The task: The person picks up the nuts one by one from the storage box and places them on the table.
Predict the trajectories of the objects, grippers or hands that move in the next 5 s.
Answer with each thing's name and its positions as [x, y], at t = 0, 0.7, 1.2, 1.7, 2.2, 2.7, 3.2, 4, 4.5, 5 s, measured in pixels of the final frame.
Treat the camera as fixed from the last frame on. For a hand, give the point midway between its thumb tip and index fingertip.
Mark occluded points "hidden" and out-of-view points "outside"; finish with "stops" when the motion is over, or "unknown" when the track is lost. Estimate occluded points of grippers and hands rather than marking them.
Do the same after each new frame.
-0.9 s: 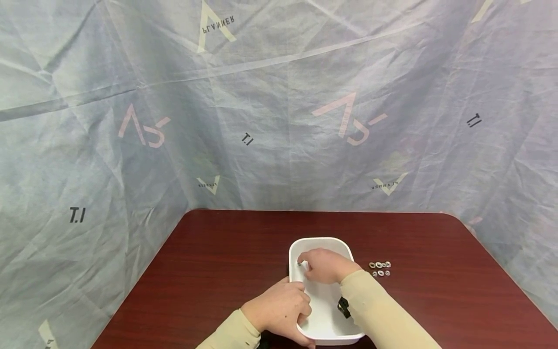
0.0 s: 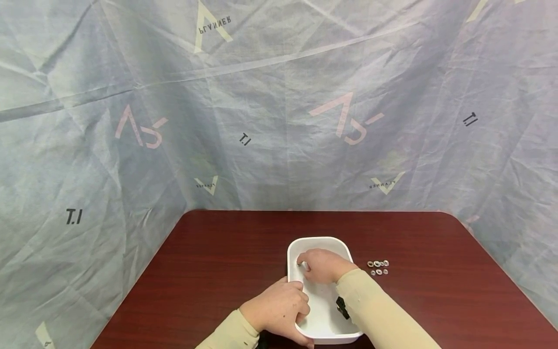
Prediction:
small silver nut: [307, 268] [306, 269] [305, 271] [306, 271] [305, 266] [317, 260] [353, 256] [385, 257] [389, 267] hidden
right hand: [303, 270] [308, 275] [309, 275] [311, 275] [310, 267] [321, 262] [356, 258] [388, 258] [393, 267] unknown

